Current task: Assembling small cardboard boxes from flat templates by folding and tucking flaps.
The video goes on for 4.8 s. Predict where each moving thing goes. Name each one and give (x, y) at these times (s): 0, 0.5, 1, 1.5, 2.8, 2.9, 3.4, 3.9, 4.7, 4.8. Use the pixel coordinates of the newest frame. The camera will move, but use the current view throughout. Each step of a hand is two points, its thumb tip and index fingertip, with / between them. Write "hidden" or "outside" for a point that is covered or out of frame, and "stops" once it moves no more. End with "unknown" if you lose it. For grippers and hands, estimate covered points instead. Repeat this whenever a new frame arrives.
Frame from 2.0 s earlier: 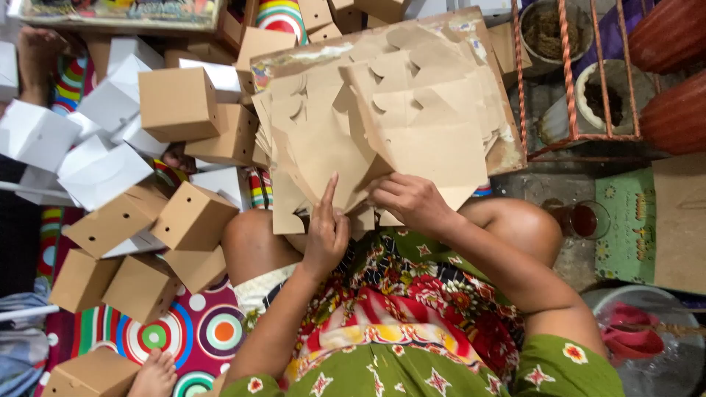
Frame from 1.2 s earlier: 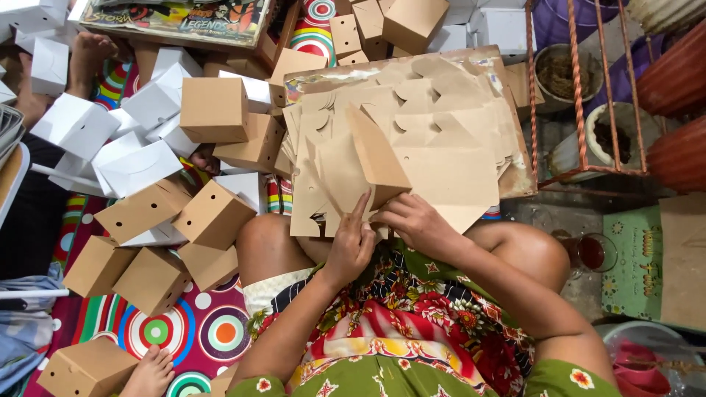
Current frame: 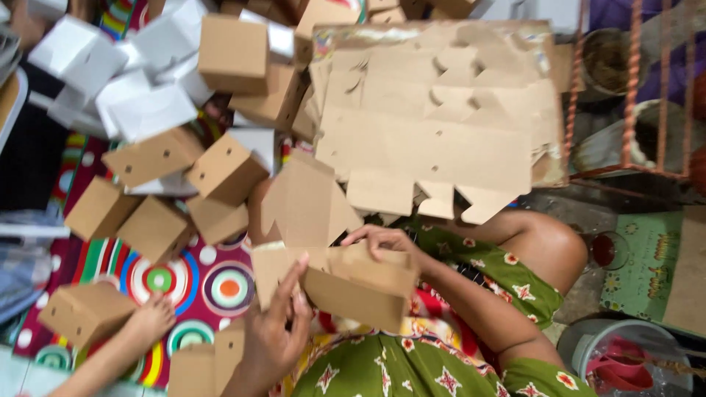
brown cardboard box template: (336, 259) (313, 272) (350, 279) (356, 286) (344, 284) (345, 283) (351, 282) (350, 283) (337, 293) (331, 292)
left hand: (300, 301)/(299, 261) (313, 290)/(316, 268) (316, 317)/(304, 267) (319, 317)/(333, 285) (314, 311)/(320, 305) (312, 313)/(318, 306) (310, 310)/(315, 306) (319, 317)/(322, 314) (308, 325)/(314, 316) (303, 329)/(309, 321)
right hand: (368, 265)/(384, 261) (352, 278)/(339, 263) (392, 293)/(379, 279) (390, 297)/(378, 289) (399, 286)/(390, 262) (399, 288)/(393, 287) (444, 288)/(439, 291) (402, 288)/(409, 280) (378, 314)/(368, 301) (368, 314)/(365, 309)

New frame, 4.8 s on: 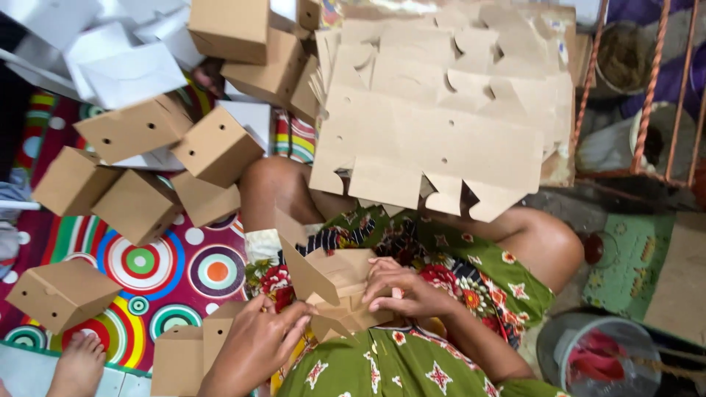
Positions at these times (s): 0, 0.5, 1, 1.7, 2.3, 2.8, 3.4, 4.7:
brown cardboard box template: (333, 287) (322, 285) (322, 285) (331, 286) (337, 289) (330, 284) (328, 282) (321, 316)
left hand: (302, 323)/(308, 315) (307, 309)/(305, 300) (313, 311)/(316, 299) (313, 313)/(322, 296) (321, 315)/(328, 300) (317, 312)/(319, 302) (296, 317)/(304, 312) (314, 314)/(318, 311)
right hand: (371, 311)/(368, 307) (346, 318)/(355, 309) (353, 322)/(366, 312) (353, 311)/(366, 306) (391, 310)/(382, 288) (355, 302)/(336, 270) (374, 233)/(361, 216) (358, 312)/(336, 271)

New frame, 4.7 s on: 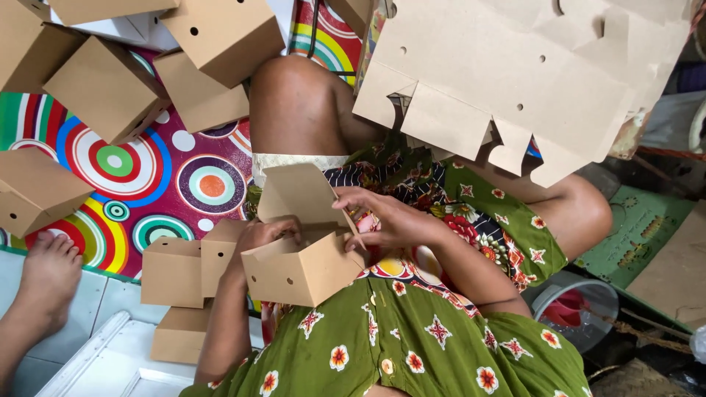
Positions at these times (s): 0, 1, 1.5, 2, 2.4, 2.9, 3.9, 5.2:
brown cardboard box template: (307, 245) (320, 255) (323, 235) (319, 224) (334, 226) (336, 234) (335, 229) (321, 222)
left hand: (297, 240)/(301, 237) (316, 243)/(323, 232) (281, 234)/(287, 234) (300, 235)/(316, 213) (330, 261)/(348, 249) (324, 286)/(344, 266) (318, 297)/(335, 284) (275, 282)/(278, 226)
right hand: (350, 250)/(336, 203) (370, 278)/(354, 253) (380, 205)/(375, 208) (344, 202)/(337, 183) (344, 218)/(331, 191) (348, 235)/(333, 217) (355, 240)/(356, 210) (301, 284)/(275, 254)

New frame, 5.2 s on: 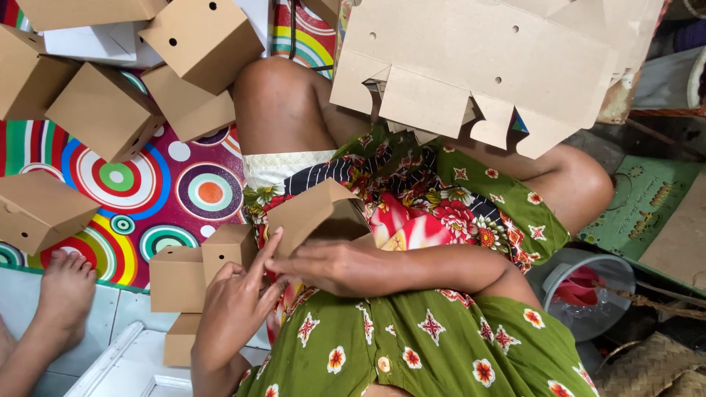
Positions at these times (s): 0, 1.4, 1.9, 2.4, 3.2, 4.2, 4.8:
brown cardboard box template: (317, 223) (309, 230) (310, 242) (311, 267) (310, 266) (311, 263) (298, 253)
left hand: (280, 286)/(276, 231) (278, 277)/(291, 237) (288, 268)/(293, 228) (287, 268)/(273, 202) (299, 277)/(289, 206) (305, 276)/(282, 206) (306, 274)/(289, 209)
right hand: (301, 285)/(271, 259) (344, 252)/(319, 236) (330, 248)/(308, 230) (329, 227)/(309, 215) (334, 250)/(316, 246) (323, 235)/(297, 236) (307, 256)/(302, 239)

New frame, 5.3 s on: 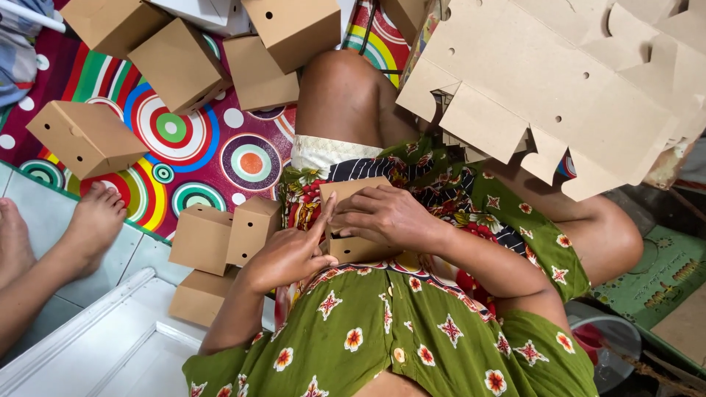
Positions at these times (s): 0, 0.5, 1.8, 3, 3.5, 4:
brown cardboard box template: (357, 221) (357, 219) (351, 139) (190, 60) stops
brown cardboard box template: (535, 94) (535, 94) (535, 94) (535, 94) (548, 102) (556, 114)
left hand: (329, 261)/(328, 194) (321, 266)/(332, 203) (321, 263)/(354, 243) (332, 233)/(348, 216) (339, 226)/(352, 203) (350, 177)/(354, 149)
right hand: (341, 230)/(344, 222) (369, 262)/(344, 237) (388, 147)/(397, 117) (379, 173)/(366, 149) (493, 122)/(485, 112) (530, 131)/(525, 124)

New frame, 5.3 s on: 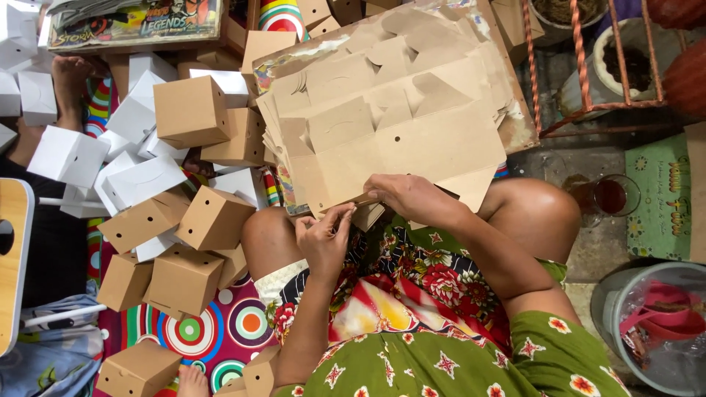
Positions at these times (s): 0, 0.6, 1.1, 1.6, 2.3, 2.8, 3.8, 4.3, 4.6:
brown cardboard box template: (403, 152) (396, 160) (398, 151) (398, 143) (386, 138) (375, 135) (372, 135) (362, 142) (354, 146)
left hand: (349, 211)/(351, 209) (340, 212)/(340, 189) (345, 209)/(345, 184) (347, 209)/(346, 182) (348, 212)/(344, 184) (346, 214)/(341, 185) (349, 214)/(342, 183) (355, 212)/(345, 179) (355, 212)/(347, 178)
right hand: (375, 194)/(376, 195) (382, 193)/(380, 189) (460, 237)/(443, 202) (435, 195)/(422, 188) (371, 191)/(359, 184) (368, 194)/(362, 182) (374, 194)/(364, 178) (362, 201)/(354, 178) (361, 210)/(349, 179)

